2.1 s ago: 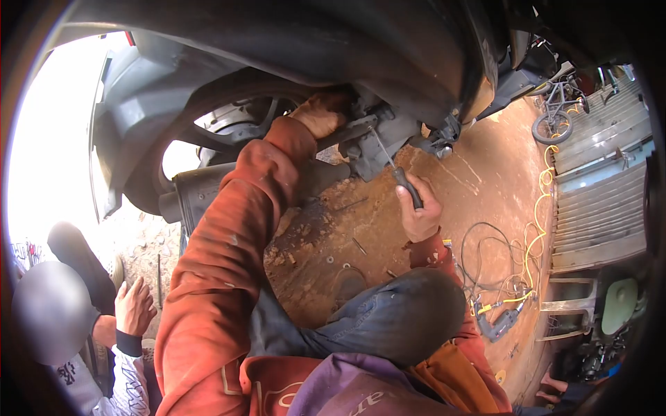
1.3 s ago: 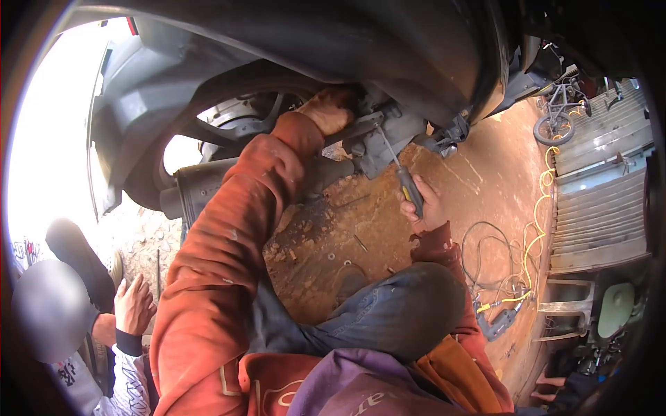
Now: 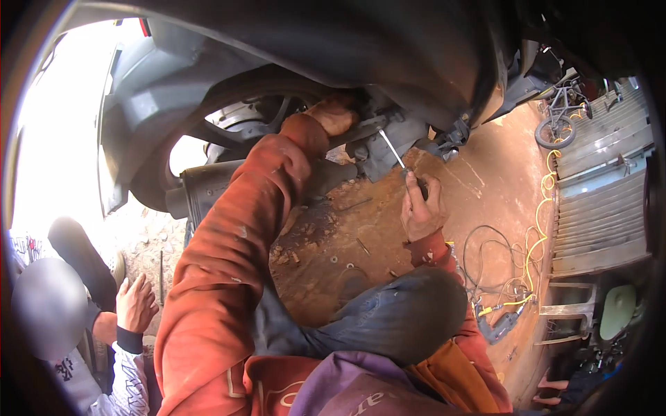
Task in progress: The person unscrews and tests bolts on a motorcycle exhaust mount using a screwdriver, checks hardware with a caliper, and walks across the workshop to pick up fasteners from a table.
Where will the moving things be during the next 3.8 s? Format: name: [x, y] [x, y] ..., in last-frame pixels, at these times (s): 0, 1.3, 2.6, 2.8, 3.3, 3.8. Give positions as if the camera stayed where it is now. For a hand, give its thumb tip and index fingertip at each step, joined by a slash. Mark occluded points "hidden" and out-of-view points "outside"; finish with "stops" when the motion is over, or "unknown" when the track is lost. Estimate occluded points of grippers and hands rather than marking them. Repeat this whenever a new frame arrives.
flathead screwdriver with black and yellow handle: [406, 172] [397, 145] [449, 204] [459, 211] [463, 218] [459, 218]
long silver bolt: [379, 127] hidden [411, 186] [423, 196] [433, 203] [438, 208]
small silver nut: hidden hidden [397, 171] [410, 181] [425, 188] [434, 197]
left hand: [357, 121]/[358, 110] [361, 101]/[352, 96] [392, 164]/[393, 165] [407, 179]/[408, 181] [425, 190]/[424, 184] [430, 199]/[431, 192]
right hand: [410, 190]/[411, 173] [379, 146]/[388, 141] [426, 205]/[429, 196] [442, 213]/[437, 207] [451, 219]/[448, 214] [452, 218]/[449, 214]

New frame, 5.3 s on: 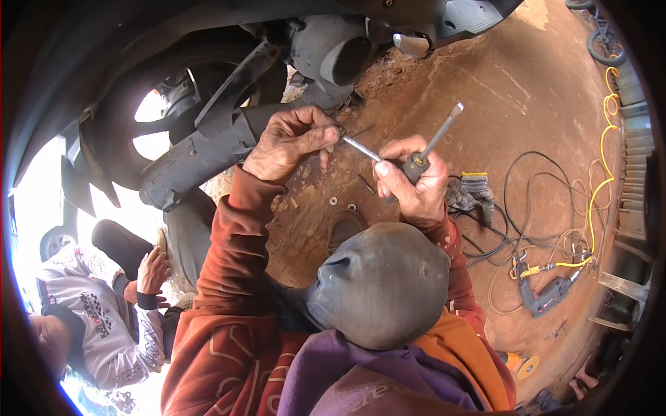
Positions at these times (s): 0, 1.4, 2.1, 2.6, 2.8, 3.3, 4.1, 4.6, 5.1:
flathead screwdriver with black and yellow handle: [420, 159] [443, 156] [430, 164] [442, 175] [447, 175] [438, 171] [422, 169] [381, 176] [334, 183]
long silver bolt: [361, 148] [390, 143] [404, 161] [402, 168] [404, 169] [394, 161] [374, 160] [351, 157] [316, 161]
small silver nut: [340, 134] [374, 129] [403, 160] [395, 165] [390, 162] [379, 155] [358, 155] hidden hidden
left hand: [332, 131]/[332, 137] [370, 131]/[378, 126] [404, 174]/[411, 156] [390, 181]/[405, 160] [380, 176]/[393, 151] [370, 164]/[379, 149] [353, 136]/[369, 144] [332, 138]/[330, 163] [274, 146]/[290, 154]
right hand: [380, 165]/[386, 156] [408, 163]/[411, 157] [421, 165]/[408, 159] [421, 174]/[414, 170] [418, 171]/[414, 167] [409, 169]/[413, 169] [392, 168]/[394, 166] [364, 165]/[369, 160] [333, 171]/[337, 163]

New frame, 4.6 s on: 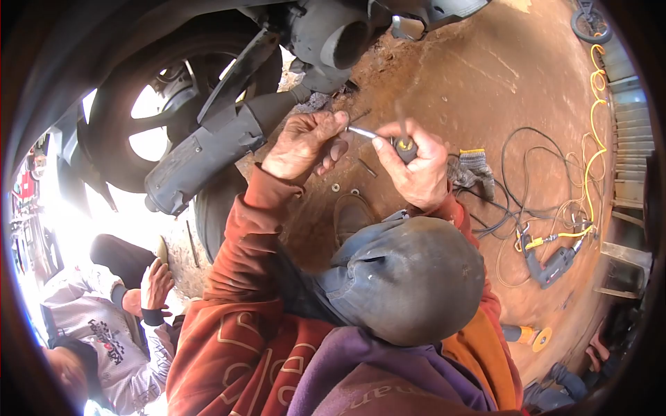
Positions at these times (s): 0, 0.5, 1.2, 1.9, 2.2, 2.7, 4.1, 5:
flathead screwdriver with black and yellow handle: [404, 139] [391, 133] [346, 64] [337, 53] [334, 54] [336, 54] [379, 203] [379, 203]
long silver bolt: [363, 132] [329, 138] [286, 53] [286, 43] [285, 42] [286, 40] [283, 41] [282, 37]
black exhaust muffler with bracket: [208, 153] [208, 153] [208, 153] [213, 155] [212, 154] [199, 154] [178, 168] [187, 167]
left hand: [343, 116]/[341, 142] [285, 126]/[300, 135] [194, 131]/[201, 121] [137, 190]/[139, 186] [134, 189]/[137, 190] [123, 207]/[121, 189] [247, 68]/[235, 66] [239, 80]/[236, 70]
right hand: [377, 139]/[381, 134] [347, 147]/[351, 138] [305, 66]/[310, 61] [296, 52]/[302, 51] [297, 49]/[301, 50] [296, 48]/[302, 49] [342, 94]/[346, 86] [282, 50]/[288, 42]

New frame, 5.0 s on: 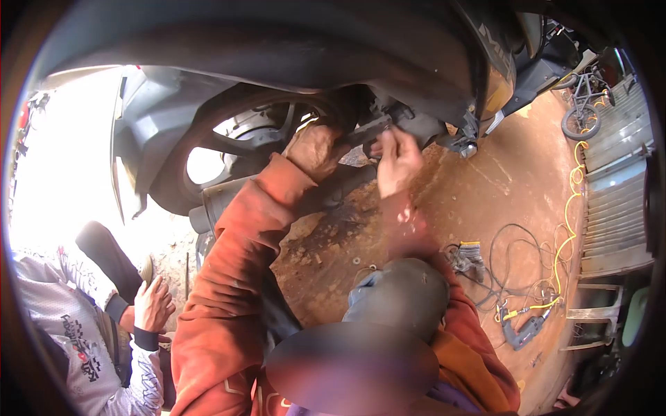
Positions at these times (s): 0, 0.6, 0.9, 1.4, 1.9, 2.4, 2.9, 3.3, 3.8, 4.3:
black exhaust muffler with bracket: [229, 201] [253, 204] [248, 205] [224, 203] [347, 193] [335, 193] [335, 196] [343, 196] [337, 199] [343, 199]
steel caliper: hidden hidden hidden hidden [416, 300] [417, 304] [416, 311] [415, 316] [416, 298] hidden
left hand: [349, 151]/[343, 138] [365, 103]/[362, 105] [362, 99]/[356, 95] [354, 94]/[336, 90] [391, 126]/[377, 119] [380, 128]/[367, 115] [382, 133]/[365, 117] [385, 135]/[372, 120] stops
right hand: [381, 137]/[384, 131] [375, 168]/[395, 131] [376, 165]/[393, 132] [392, 173]/[400, 141] [411, 318]/[420, 306] [410, 317]/[413, 312] [404, 301]/[407, 288] [389, 294]/[397, 291] [395, 303]/[393, 297] [402, 284]/[407, 279]

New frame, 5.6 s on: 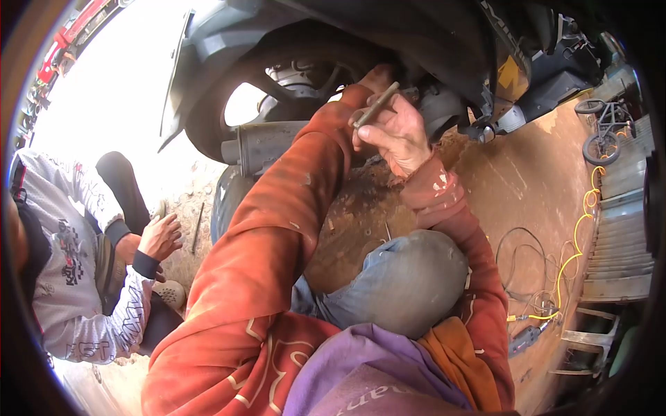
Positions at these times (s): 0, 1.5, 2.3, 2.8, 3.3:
black exhaust muffler with bracket: [271, 146] [270, 145] [342, 149] [358, 151] [349, 142]
long brass-coloured bolt: [377, 105] [407, 88] [366, 223] [370, 227] hidden
left hand: [405, 101]/[397, 79] [405, 105]/[404, 84] [381, 100]/[389, 96] [404, 102]/[402, 94] [399, 102]/[387, 74]
right hand: [365, 128]/[370, 101] [408, 97]/[413, 98] [369, 230]/[373, 227] [414, 269]/[419, 268] [398, 249]/[400, 251]

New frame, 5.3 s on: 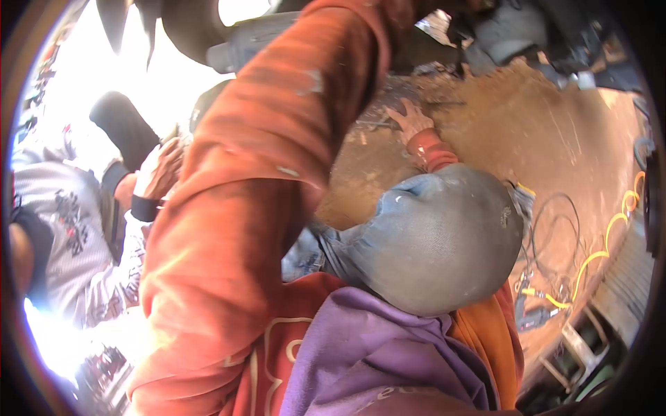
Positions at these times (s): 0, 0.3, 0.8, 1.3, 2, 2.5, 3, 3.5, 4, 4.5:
flathead screwdriver with black and yellow handle: hidden hidden [491, 114] [520, 72] [521, 68] [521, 61] [511, 61] [516, 61] [522, 63] [522, 65]

